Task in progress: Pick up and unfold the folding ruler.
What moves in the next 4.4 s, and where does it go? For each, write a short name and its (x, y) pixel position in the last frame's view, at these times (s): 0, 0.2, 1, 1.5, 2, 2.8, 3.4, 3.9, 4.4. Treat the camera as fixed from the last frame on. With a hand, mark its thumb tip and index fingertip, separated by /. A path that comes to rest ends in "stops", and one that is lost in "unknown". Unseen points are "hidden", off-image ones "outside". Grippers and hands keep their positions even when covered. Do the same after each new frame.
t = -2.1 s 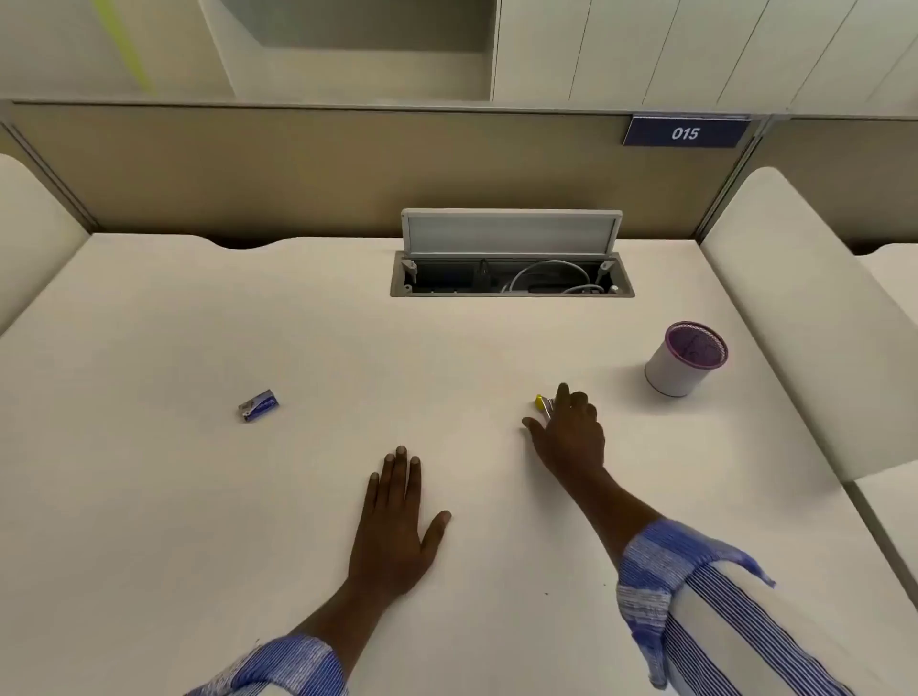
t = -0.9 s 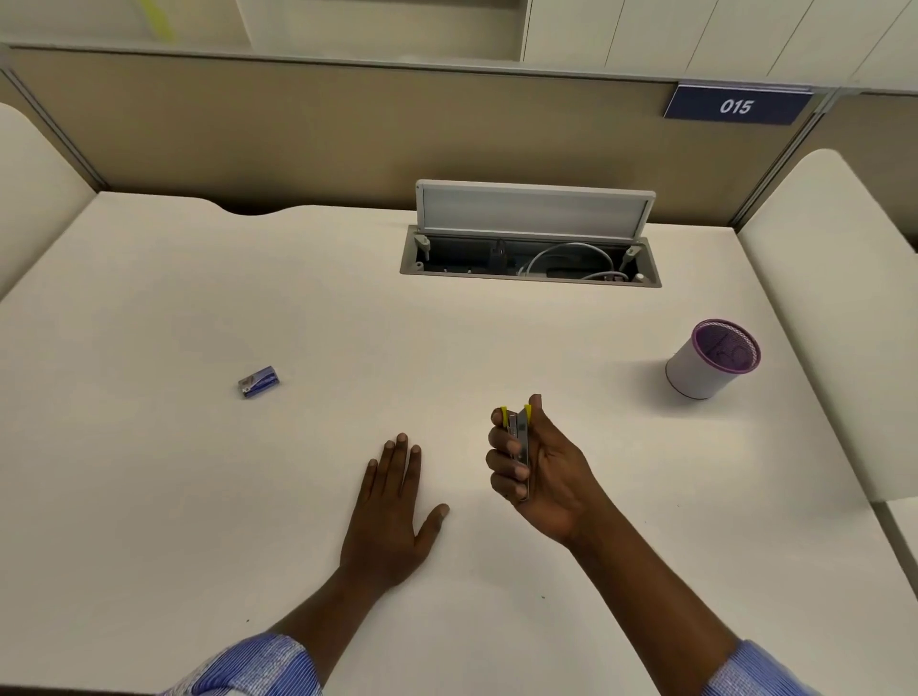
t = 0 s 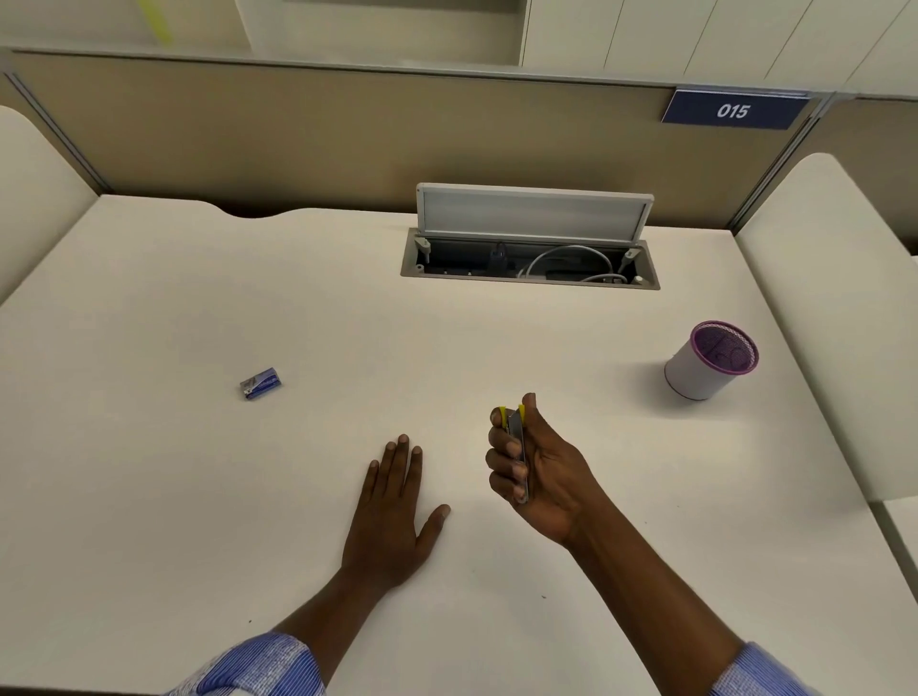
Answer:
grey metal stapler with yellow tips (folding-ruler-like): (516, 445) (517, 448) (523, 459) (517, 460) (515, 467) (532, 453) (532, 463) (527, 469) (515, 492)
left hand: (441, 505)/(414, 449) (441, 505)/(414, 449) (441, 505)/(414, 451) (450, 489)/(419, 447) (481, 434)/(499, 438) (531, 451)/(536, 444) (540, 524)/(541, 517) (527, 559)/(516, 549) (479, 407)/(483, 413)
right hand: (524, 396)/(498, 425) (529, 395)/(495, 425) (537, 402)/(493, 432) (532, 416)/(480, 420) (521, 437)/(504, 422) (521, 448)/(518, 451) (525, 414)/(509, 401) (526, 419)/(502, 397) (511, 427)/(495, 446)

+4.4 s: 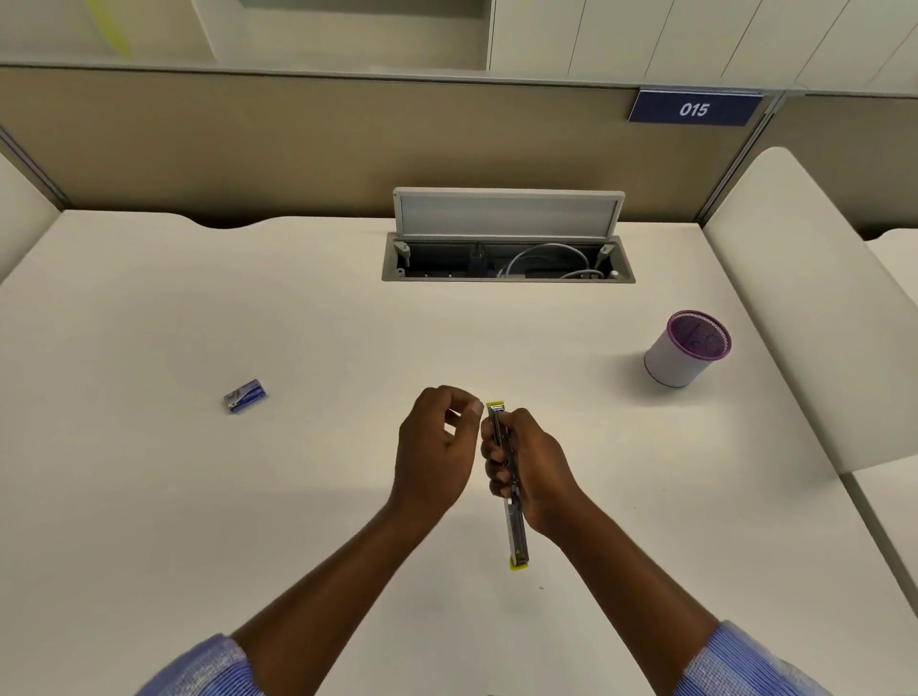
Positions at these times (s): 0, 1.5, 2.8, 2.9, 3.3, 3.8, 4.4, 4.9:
grey metal stapler with yellow tips (folding-ruler-like): (509, 487) (506, 504) (498, 504) (497, 498) (497, 496) (468, 440) (477, 438) (479, 445)
left hand: (470, 405)/(474, 410) (490, 474)/(497, 456) (496, 488)/(517, 473) (500, 488)/(513, 469) (421, 416)/(450, 423) (442, 427)/(472, 426) (454, 449)/(473, 436) (457, 454)/(480, 433)
right hand: (501, 423)/(487, 442) (491, 447)/(474, 447) (490, 429)/(462, 436) (490, 424)/(461, 431) (490, 447)/(465, 441) (477, 455)/(465, 426) (486, 452)/(472, 421) (492, 455)/(480, 426)

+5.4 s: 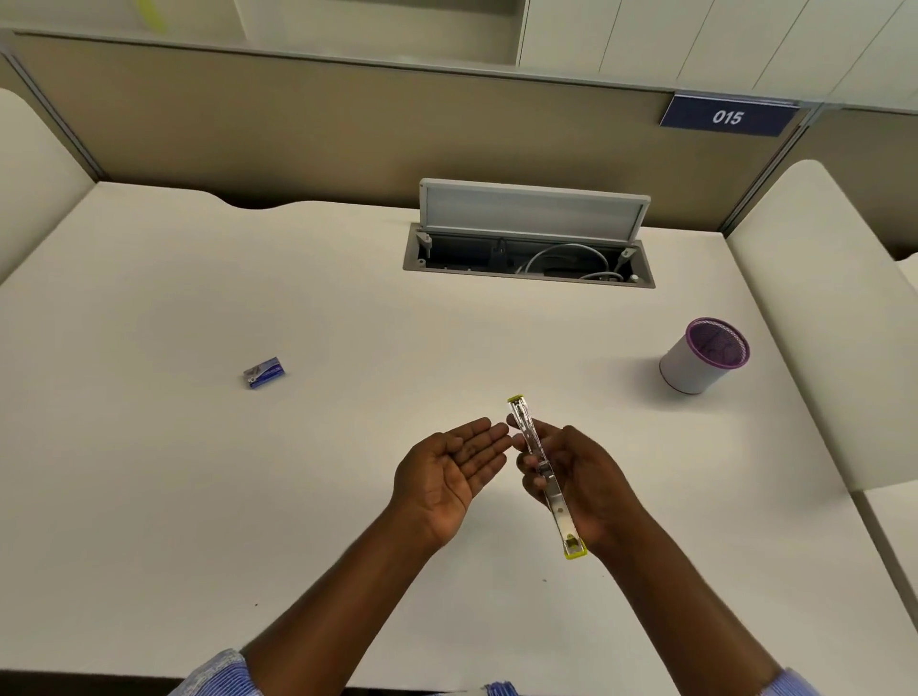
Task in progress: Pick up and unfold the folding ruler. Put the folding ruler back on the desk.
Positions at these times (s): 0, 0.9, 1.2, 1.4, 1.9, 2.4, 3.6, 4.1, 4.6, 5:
grey metal stapler with yellow tips (folding-ruler-like): (546, 476) (522, 477) (507, 447) (499, 442) (518, 467) stops
left hand: (461, 446)/(492, 429) (441, 446)/(462, 439) (440, 445)/(462, 435) (443, 447)/(465, 433) (480, 454)/(501, 418) (465, 416)/(462, 372) (473, 422)/(460, 384) (472, 422)/(460, 384) (467, 420)/(460, 385) (401, 443)/(393, 405)
right hand: (536, 442)/(503, 422) (515, 435)/(511, 448) (510, 427)/(510, 440) (507, 429)/(510, 440) (504, 418)/(468, 419) (548, 426)/(513, 406) (808, 308)/(756, 312) (805, 314)/(776, 306) (569, 393)/(533, 387) (422, 446)/(434, 425)

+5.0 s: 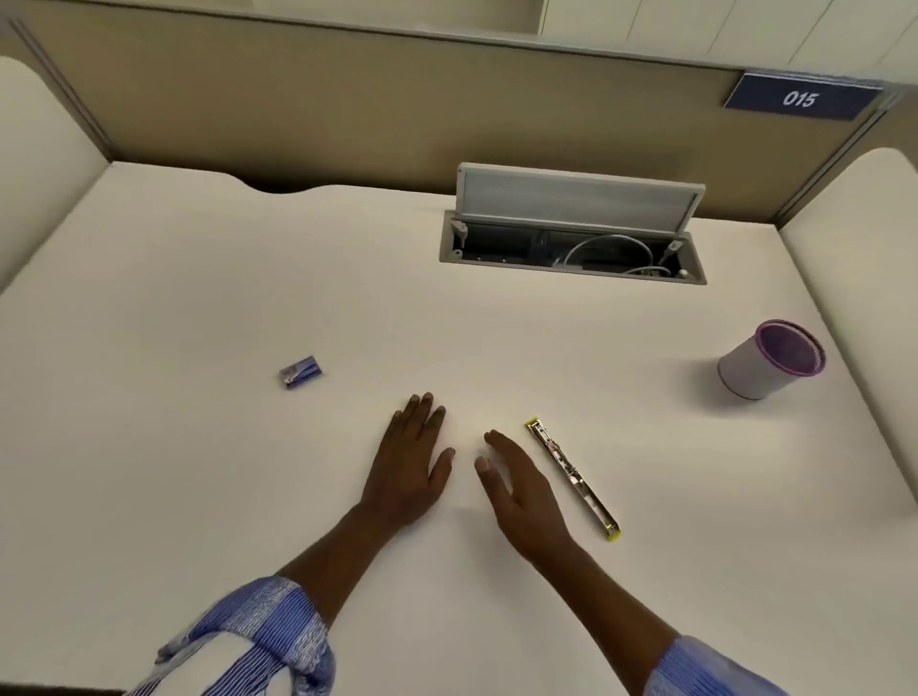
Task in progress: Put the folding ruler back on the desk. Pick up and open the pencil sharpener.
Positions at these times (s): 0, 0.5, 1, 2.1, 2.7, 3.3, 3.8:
small blue staple box (sharpener-like): (300, 372) (306, 369) (375, 401) (411, 452) (410, 452) (407, 455) (405, 465)
left hand: (448, 450)/(438, 409) (314, 395)/(281, 363) (351, 419)/(360, 392) (388, 442)/(388, 454) (379, 442)/(384, 451) (371, 449)/(379, 460) (372, 456)/(382, 467)
right hand: (480, 460)/(486, 433) (445, 489)/(465, 447) (436, 464)/(449, 443) (427, 455)/(427, 441) (422, 456)/(422, 440) (450, 459)/(434, 457) (424, 473)/(433, 468)

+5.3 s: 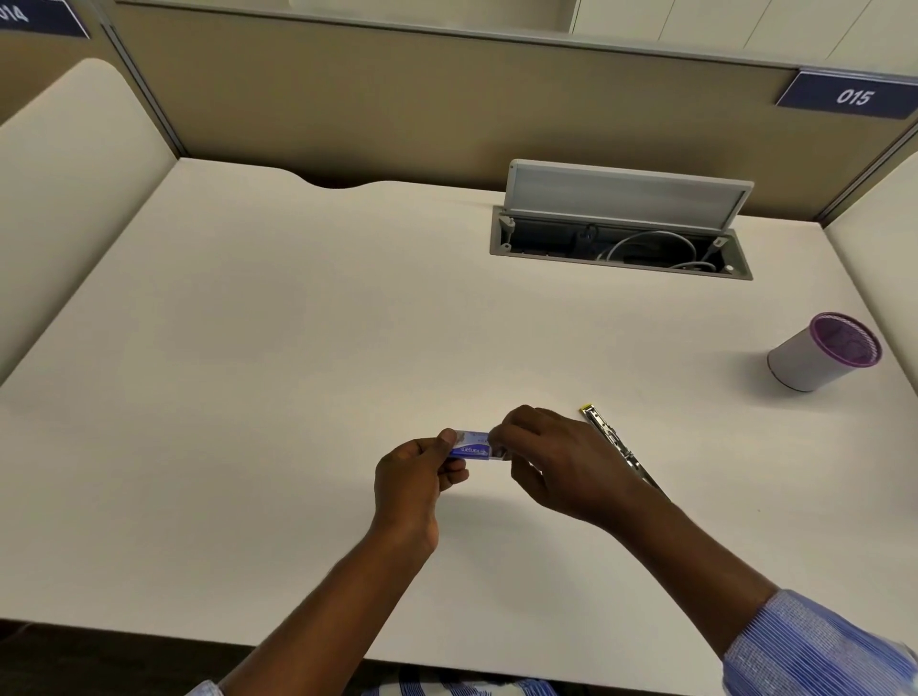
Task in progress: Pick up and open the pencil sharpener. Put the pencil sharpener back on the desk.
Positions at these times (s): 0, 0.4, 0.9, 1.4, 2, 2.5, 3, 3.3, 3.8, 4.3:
small blue staple box (sharpener-like): (472, 445) (474, 446) (477, 441) (481, 440) (480, 435) (403, 339) (381, 333) stops
left hand: (446, 432)/(454, 441) (447, 434)/(454, 444) (449, 434)/(456, 443) (461, 433)/(451, 430) (461, 429)/(453, 426) (397, 340)/(394, 345) (375, 321)/(385, 353) (398, 345)/(397, 362) (544, 470)/(556, 456) (556, 464)/(561, 468)
right hand: (522, 451)/(498, 443) (512, 434)/(502, 432) (527, 436)/(519, 432) (510, 436)/(513, 441) (507, 429)/(503, 438) (515, 459)/(508, 468) (530, 467)/(519, 477) (551, 444)/(521, 463) (605, 432)/(558, 455) (619, 454)/(612, 465)

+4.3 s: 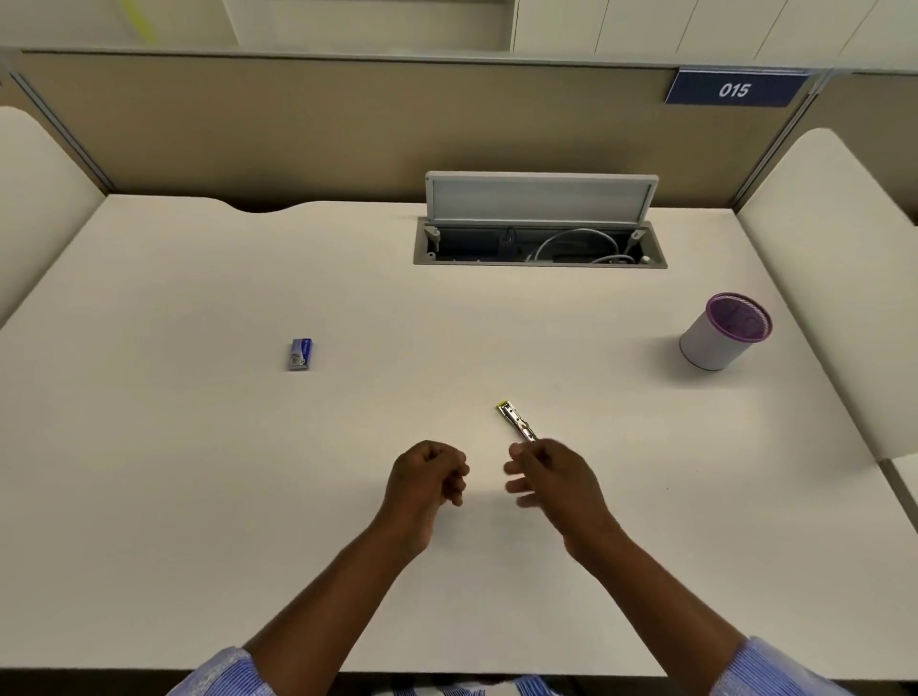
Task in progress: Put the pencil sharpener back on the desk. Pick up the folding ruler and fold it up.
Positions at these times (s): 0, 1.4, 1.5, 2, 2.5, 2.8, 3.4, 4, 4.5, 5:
grey metal stapler with yellow tips (folding-ruler-like): (519, 423) (596, 522) (596, 522) (598, 529) (587, 525) (581, 517) (565, 522) (559, 510) (558, 497) (562, 500)
left hand: (459, 461)/(461, 464) (555, 440)/(555, 470) (557, 439)/(555, 470) (567, 441)/(563, 464) (565, 459)/(558, 455) (566, 465)/(560, 472) (539, 450)/(539, 455) (492, 452)/(501, 446) (497, 455)/(510, 445) (501, 464)/(512, 452)
right hand: (515, 446)/(513, 457) (567, 454)/(557, 497) (567, 456)/(561, 500) (568, 470)/(565, 495) (563, 479)/(561, 487) (559, 475)/(537, 476) (541, 470)/(524, 481) (547, 476)/(514, 462) (546, 469)/(514, 459) (553, 469)/(520, 458)

